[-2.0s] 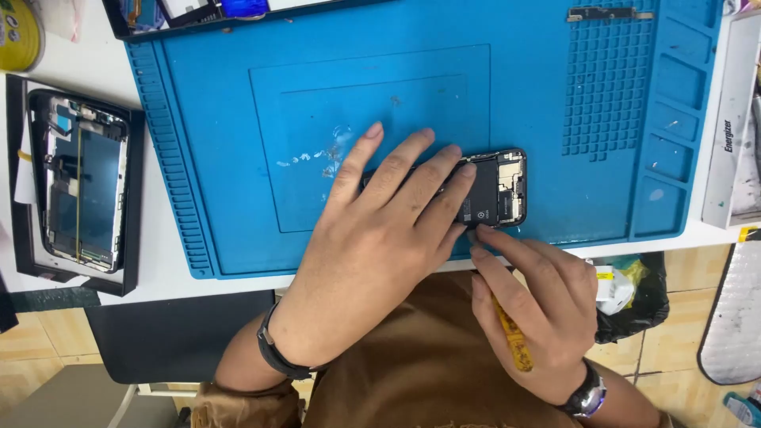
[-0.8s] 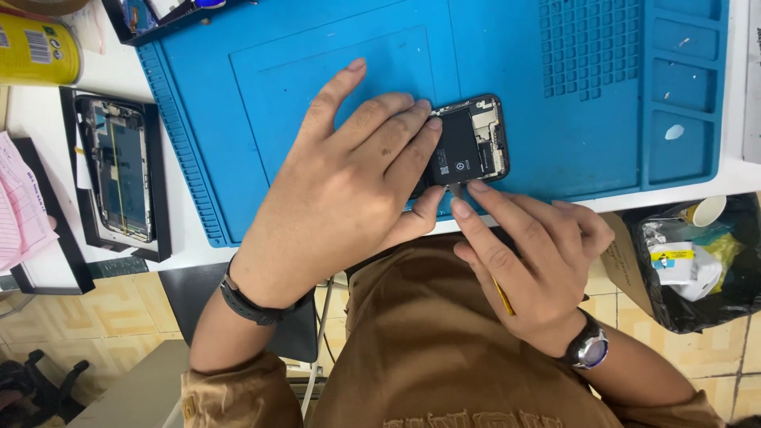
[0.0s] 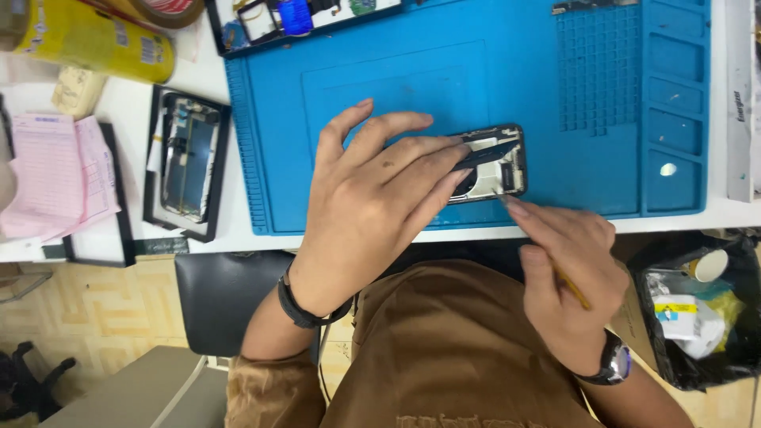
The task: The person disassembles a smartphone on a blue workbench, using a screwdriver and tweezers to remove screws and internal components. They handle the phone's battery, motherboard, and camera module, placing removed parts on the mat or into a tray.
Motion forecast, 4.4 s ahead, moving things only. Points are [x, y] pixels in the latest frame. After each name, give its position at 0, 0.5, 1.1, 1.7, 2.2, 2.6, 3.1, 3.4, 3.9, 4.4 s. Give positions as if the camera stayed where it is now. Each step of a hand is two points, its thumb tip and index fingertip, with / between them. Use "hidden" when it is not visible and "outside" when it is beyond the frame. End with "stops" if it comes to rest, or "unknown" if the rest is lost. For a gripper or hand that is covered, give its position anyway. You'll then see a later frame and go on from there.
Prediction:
opened smartphone chassis: [461, 165] [461, 165] [461, 165] [461, 165] [461, 165] [461, 165] [434, 176] [443, 188] [420, 193] [368, 179]
black L-shaped phone battery: [478, 156] [431, 288] [266, 249] [151, 187] [162, 176] [166, 182] stops
yellow-handled pry tool: [559, 271] [503, 230] [280, 234] [334, 269] [598, 267] outside hidden hidden hidden hidden
left hand: [461, 171]/[464, 153] [339, 393]/[357, 355] [162, 318]/[184, 265] [108, 204]/[103, 182] [143, 179]/[122, 179] [356, 261]/[319, 189] [410, 220]/[379, 135] [408, 220]/[395, 198] [374, 231]/[224, 130] [398, 179]/[394, 167]
right hand: [533, 237]/[510, 215] [475, 274]/[505, 281] [266, 268]/[296, 283] [311, 282]/[342, 314] [639, 278]/[579, 305] outside outside outside [533, 179]/[505, 175] [688, 197]/[681, 158]

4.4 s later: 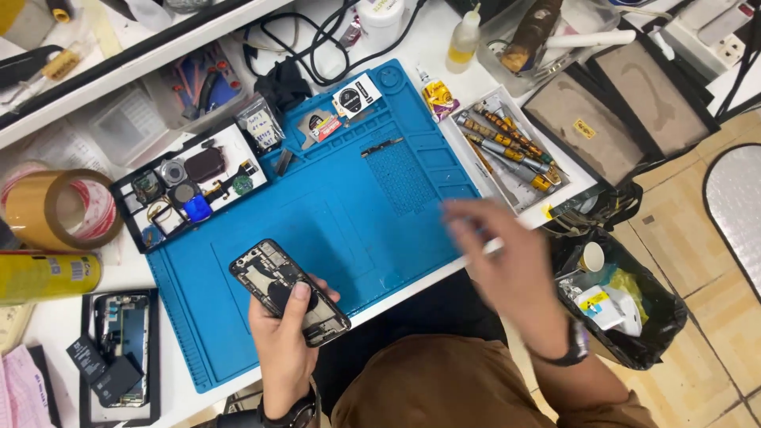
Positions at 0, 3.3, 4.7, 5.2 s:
opened smartphone chassis: [289, 292] outside outside outside
left hand: [303, 282]/[298, 275] outside outside outside
right hand: [454, 225]/[443, 207] outside unknown

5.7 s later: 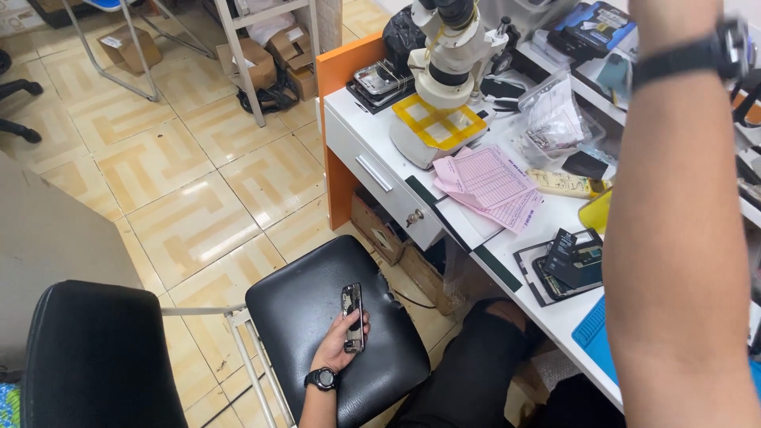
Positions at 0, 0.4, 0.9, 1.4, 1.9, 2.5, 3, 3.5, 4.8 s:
opened smartphone chassis: [352, 317] [357, 297] [420, 185] [431, 190] [438, 179] [437, 174] [435, 172] [436, 225] outside
thin metal tool with black tip: hidden [501, 72] [498, 84] [498, 85] [491, 88] [489, 92] [483, 90] hidden hidden
left hand: [358, 312]/[357, 308] [363, 288]/[362, 284] [430, 180]/[427, 169] [443, 186]/[445, 185] [450, 175]/[451, 174] [450, 161]/[441, 160] [447, 158]/[434, 155] [452, 219]/[435, 201] outside
right hand: [629, 1]/[645, 7] [512, 116]/[495, 132] [492, 158]/[474, 148] [490, 159]/[485, 149] [480, 165]/[479, 161] [476, 161]/[480, 158] [471, 157]/[478, 153] [504, 153]/[489, 147] outside

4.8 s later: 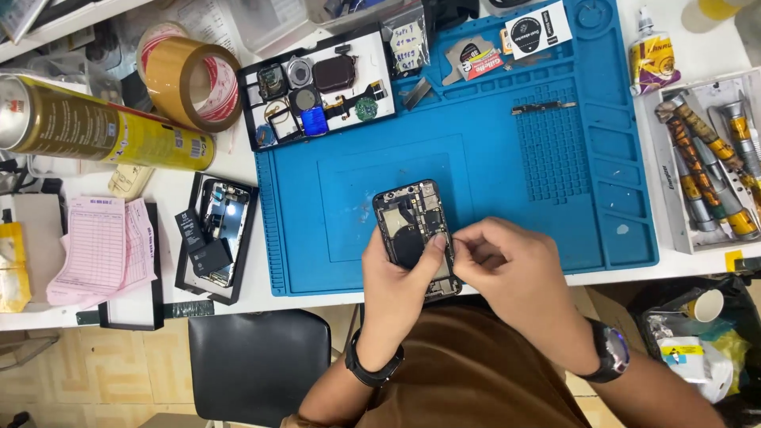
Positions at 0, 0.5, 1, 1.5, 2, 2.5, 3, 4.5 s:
opened smartphone chassis: [417, 240] [411, 240] [400, 239] [409, 262] [428, 240] [404, 228] [405, 227] [426, 223]
small white SIM card: hidden hidden [464, 217] [214, 245] [230, 237] stops
left hand: [439, 235]/[429, 221] [431, 234]/[422, 222] [401, 239]/[396, 209] [364, 266]/[380, 242] [387, 254]/[400, 237] [400, 254]/[399, 222] [419, 252]/[406, 218] [415, 252]/[413, 218]
right hand: [458, 242]/[456, 248] [453, 243]/[447, 234] [450, 219]/[449, 226] [183, 262]/[186, 267] [201, 245]/[196, 237] outside [454, 267]/[444, 248] [441, 226]/[425, 232]

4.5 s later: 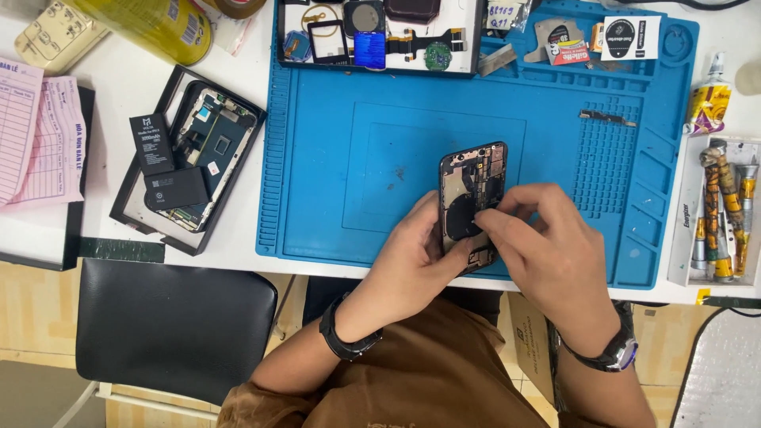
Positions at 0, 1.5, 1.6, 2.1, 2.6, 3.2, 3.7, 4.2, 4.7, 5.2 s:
opened smartphone chassis: [472, 207] [486, 222] stops
left hand: [474, 238]/[480, 200] [442, 255]/[401, 161] [441, 253]/[399, 162] [441, 247]/[407, 163] [439, 245]/[409, 165] [438, 246]/[411, 168] [437, 248]/[411, 171] [435, 249]/[411, 173] [438, 250]/[412, 171] [441, 246]/[416, 170]
right hand: [501, 216]/[484, 218] [469, 224]/[473, 219] [465, 221]/[467, 219] [465, 215]/[461, 214] [465, 215]/[468, 214] [461, 215]/[455, 215] [453, 219]/[455, 215] [455, 218]/[442, 220] [482, 225]/[494, 225] [472, 215]/[470, 215]

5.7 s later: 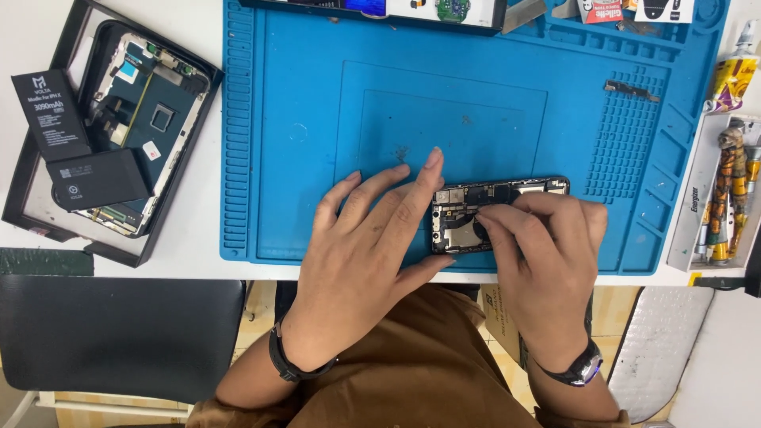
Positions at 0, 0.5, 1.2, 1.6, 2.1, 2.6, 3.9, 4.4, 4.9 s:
opened smartphone chassis: [499, 215] [499, 215] [499, 215] [499, 215] [499, 215] [499, 215] [494, 198] [496, 192] [495, 185]
long metal tweezers: hidden hidden hidden hidden hidden hidden hidden [614, 286] [516, 282]
left hand: [455, 251]/[437, 163] [453, 249]/[438, 165] [457, 251]/[445, 169] [470, 262]/[469, 173] [468, 272]/[460, 176] [472, 278]/[475, 187] [475, 260]/[451, 187] [470, 241]/[445, 176] [460, 232]/[443, 168]
right hand: [488, 209]/[486, 209] [493, 209]/[495, 209] [483, 216]/[488, 209] [712, 245]/[722, 237] outside outside unknown

